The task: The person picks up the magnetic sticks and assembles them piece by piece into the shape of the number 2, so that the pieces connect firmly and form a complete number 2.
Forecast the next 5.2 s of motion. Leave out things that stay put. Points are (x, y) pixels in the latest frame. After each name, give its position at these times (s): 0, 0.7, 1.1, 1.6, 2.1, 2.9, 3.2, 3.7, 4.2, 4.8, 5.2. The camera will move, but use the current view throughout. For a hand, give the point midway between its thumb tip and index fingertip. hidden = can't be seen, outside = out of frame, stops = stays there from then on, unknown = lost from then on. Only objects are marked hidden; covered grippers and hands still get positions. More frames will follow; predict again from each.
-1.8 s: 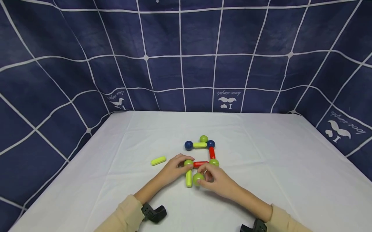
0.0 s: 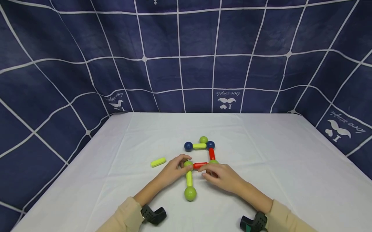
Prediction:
green magnetic ball: (190, 193) (190, 193) (190, 192) (191, 188) (190, 185) stops
yellow-green magnetic stick: (158, 162) (158, 162) (158, 162) (158, 161) (176, 156) (208, 182) stops
left hand: (190, 165) (190, 166) (174, 153) (155, 165) (173, 160) (205, 186) stops
right hand: (199, 176) (209, 166) (209, 166) (209, 162) (208, 160) (208, 160) (208, 160) (208, 160) (209, 160) (212, 145) (208, 135)

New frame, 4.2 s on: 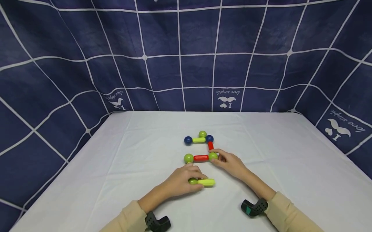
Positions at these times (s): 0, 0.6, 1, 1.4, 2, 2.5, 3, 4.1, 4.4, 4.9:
green magnetic ball: (202, 134) (202, 134) (202, 134) (202, 134) (205, 130) (211, 138) (217, 165) (219, 181) stops
left hand: (205, 186) (205, 187) (205, 187) (204, 187) (204, 187) (204, 187) (205, 187) (202, 187) (202, 185) (193, 186)
right hand: (209, 158) (212, 144) (208, 134) (202, 132) (204, 128) (211, 136) (215, 163) (216, 182) stops

